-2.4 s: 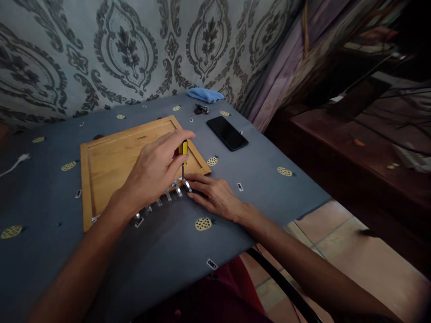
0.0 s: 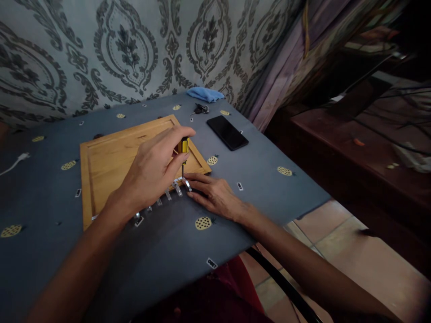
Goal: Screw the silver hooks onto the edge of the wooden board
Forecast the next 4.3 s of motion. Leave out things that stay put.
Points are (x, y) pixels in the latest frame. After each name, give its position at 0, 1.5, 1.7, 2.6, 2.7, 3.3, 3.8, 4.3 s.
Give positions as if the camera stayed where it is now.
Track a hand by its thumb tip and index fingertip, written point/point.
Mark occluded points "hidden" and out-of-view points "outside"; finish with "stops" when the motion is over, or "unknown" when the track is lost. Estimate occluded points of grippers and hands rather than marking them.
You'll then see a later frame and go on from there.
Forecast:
left hand: (182, 151)/(195, 135) (178, 148)/(191, 130) (179, 150)/(192, 135) (184, 152)/(197, 137) (182, 153)/(197, 136) (177, 146)/(189, 126) (181, 153)/(195, 136) (185, 155)/(200, 138)

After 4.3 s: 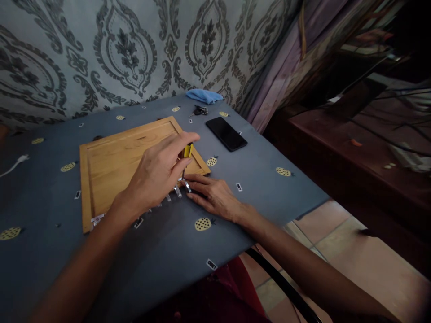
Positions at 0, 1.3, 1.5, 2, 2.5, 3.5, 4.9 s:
yellow and black screwdriver: (187, 156) (186, 156) (187, 157) (186, 156) (185, 156) (182, 157) (179, 156)

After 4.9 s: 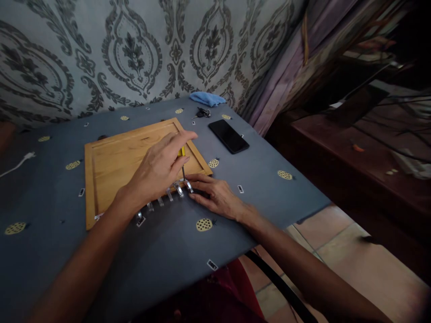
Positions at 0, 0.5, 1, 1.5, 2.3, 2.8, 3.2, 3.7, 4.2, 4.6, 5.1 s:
yellow and black screwdriver: (182, 156) (179, 151) (194, 161) (214, 153) (215, 154) (215, 155) (215, 155) (217, 155) (208, 156) stops
left hand: (183, 156)/(198, 139) (179, 153)/(191, 128) (194, 164)/(206, 140) (189, 197)/(178, 178) (191, 195)/(180, 184) (193, 192)/(181, 184) (191, 192)/(182, 184) (190, 192)/(182, 185) (191, 193)/(182, 184) (192, 199)/(177, 185) (195, 195)/(183, 183)
right hand: (190, 194)/(180, 185) (190, 196)/(182, 183) (195, 187)/(193, 154) (204, 153)/(197, 149) (211, 151)/(200, 156) (211, 152)/(199, 156) (211, 152)/(200, 157) (214, 151)/(202, 157) (202, 156)/(195, 165) (199, 158)/(196, 167) (198, 158)/(196, 167)

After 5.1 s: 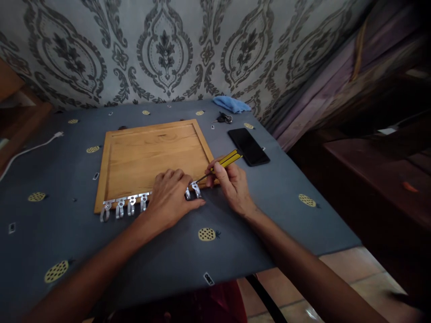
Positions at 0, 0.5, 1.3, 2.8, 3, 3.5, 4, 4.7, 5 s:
yellow and black screwdriver: (222, 164) (224, 160) (217, 162) (195, 159) (197, 160) (192, 162) (197, 161) stops
right hand: (214, 164)/(209, 172) (216, 158)/(207, 168) (208, 161)/(203, 172) (187, 156)/(190, 150) (188, 158)/(192, 154) (184, 163)/(182, 156) (189, 166)/(186, 158) (190, 165)/(188, 161) (186, 168)/(194, 167)

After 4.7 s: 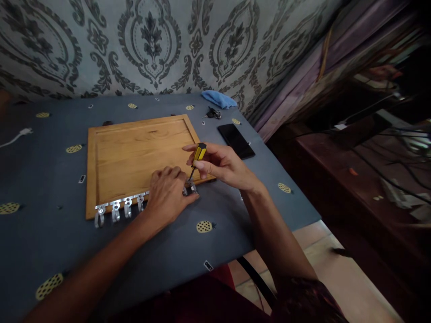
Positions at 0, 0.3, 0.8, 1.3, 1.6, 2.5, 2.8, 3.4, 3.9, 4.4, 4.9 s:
yellow and black screwdriver: (197, 160) (198, 161) (200, 161) (202, 160) (203, 159) (196, 162) (196, 161) (193, 162) (190, 159) (188, 157) (189, 154)
left hand: (196, 193)/(187, 182) (196, 193)/(187, 183) (196, 193)/(186, 183) (196, 193)/(186, 184) (196, 193)/(186, 184) (195, 192)/(187, 182) (187, 184)/(184, 174) (199, 157)/(203, 156) (195, 154)/(199, 152) (191, 151)/(199, 144) (190, 150)/(196, 132)
right hand: (191, 165)/(187, 160) (187, 168)/(192, 166) (197, 166)/(191, 162) (198, 167)/(190, 157) (191, 169)/(198, 161) (187, 174)/(195, 167) (188, 173)/(197, 167) (191, 185)/(187, 166) (191, 196)/(187, 167) stops

